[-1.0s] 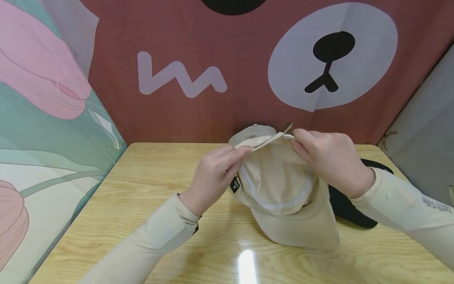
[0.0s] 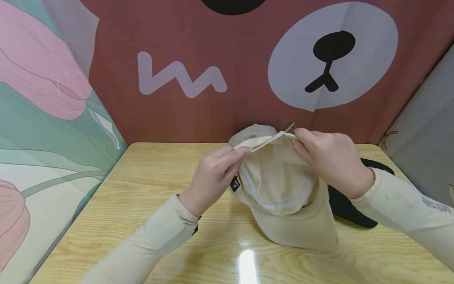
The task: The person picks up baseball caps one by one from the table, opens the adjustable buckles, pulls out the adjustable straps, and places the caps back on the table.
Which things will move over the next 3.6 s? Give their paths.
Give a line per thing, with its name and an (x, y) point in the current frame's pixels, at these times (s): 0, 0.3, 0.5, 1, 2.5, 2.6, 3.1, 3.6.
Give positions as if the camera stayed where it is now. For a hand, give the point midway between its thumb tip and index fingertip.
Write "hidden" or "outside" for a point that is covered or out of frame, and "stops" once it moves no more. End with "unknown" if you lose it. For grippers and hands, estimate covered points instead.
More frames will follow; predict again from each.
cream cap with black logo: (282, 191) (283, 191) (284, 191) (283, 191) (278, 181) (278, 181) (274, 181) (271, 183)
left hand: (250, 156) (251, 157) (251, 157) (250, 158) (237, 157) (234, 156) (232, 159) (230, 159)
right hand: (302, 142) (304, 141) (304, 141) (303, 141) (305, 143) (306, 145) (303, 151) (303, 157)

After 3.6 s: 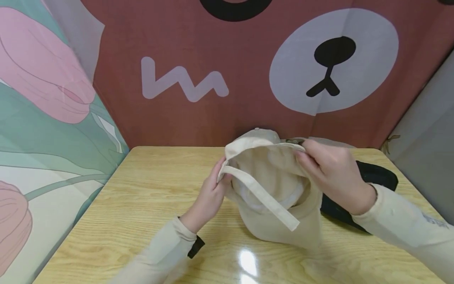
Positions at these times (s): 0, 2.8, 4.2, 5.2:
cream cap with black logo: (273, 186) (254, 178) (248, 181) (243, 175)
left hand: (231, 162) (196, 157) (234, 180) (263, 216)
right hand: (305, 160) (301, 207) (288, 203) (280, 196)

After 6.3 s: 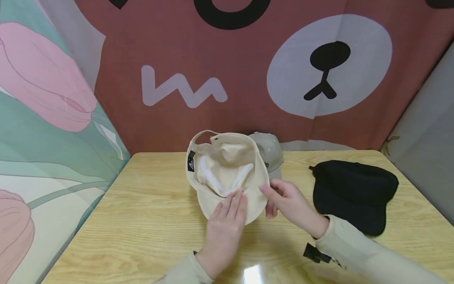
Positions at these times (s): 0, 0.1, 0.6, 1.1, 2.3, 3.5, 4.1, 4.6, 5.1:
cream cap with black logo: (228, 175) (225, 175) (213, 164) (193, 168) (192, 178) (190, 171) (189, 176) stops
left hand: (242, 205) (237, 205) (210, 197) (188, 192) (192, 202) (189, 195) (182, 210) (179, 218) (180, 221)
right hand: (262, 193) (262, 194) (275, 197) (286, 201) (293, 205) (294, 208) (292, 211) stops

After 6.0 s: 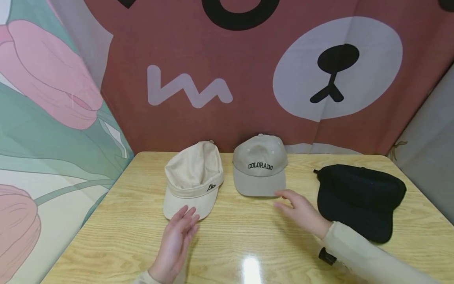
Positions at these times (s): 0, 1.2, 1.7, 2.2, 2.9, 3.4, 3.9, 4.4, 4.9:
gray COLORADO baseball cap: (260, 166) (260, 166) (260, 165) (261, 166) (269, 161) (276, 159) (277, 157) (274, 157) (271, 161)
left hand: (189, 211) (191, 210) (193, 211) (193, 212) (197, 214) (199, 215) (203, 214) (212, 209) (222, 208)
right hand: (276, 199) (271, 193) (271, 194) (278, 198) (297, 188) (302, 183) (299, 180) (294, 182) (288, 188)

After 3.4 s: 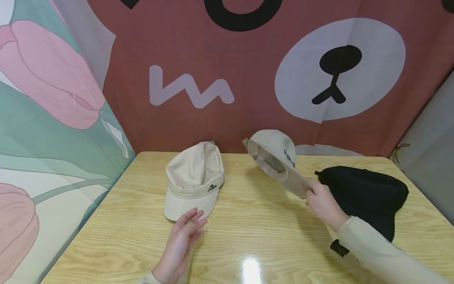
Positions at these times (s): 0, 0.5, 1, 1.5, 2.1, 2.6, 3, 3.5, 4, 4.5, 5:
gray COLORADO baseball cap: (277, 160) (279, 158) (276, 158) (272, 162) (264, 170) (257, 176) (255, 175) (253, 179) (253, 185) (255, 189) (257, 189)
left hand: (200, 216) (203, 215) (212, 210) (223, 209) (239, 206) (244, 206) (236, 204) (230, 206) (230, 211) (233, 215) (235, 222)
right hand: (304, 185) (300, 181) (295, 183) (289, 190) (283, 201) (276, 209) (277, 211) (287, 199) (292, 190) (299, 165) (292, 172)

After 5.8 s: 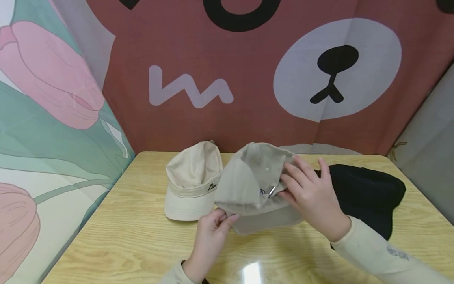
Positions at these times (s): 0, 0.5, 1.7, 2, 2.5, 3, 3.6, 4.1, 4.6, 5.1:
gray COLORADO baseball cap: (261, 189) (265, 192) (276, 202) (277, 207) (275, 213) (274, 221) (269, 228) (268, 230) (275, 218) (263, 206)
left hand: (237, 223) (239, 225) (250, 184) (257, 178) (264, 182) (273, 185) (270, 194) (268, 194) (263, 183) (256, 161)
right hand: (282, 183) (287, 176) (291, 169) (287, 173) (282, 175) (282, 182) (277, 190) (275, 185) (278, 176) (275, 167)

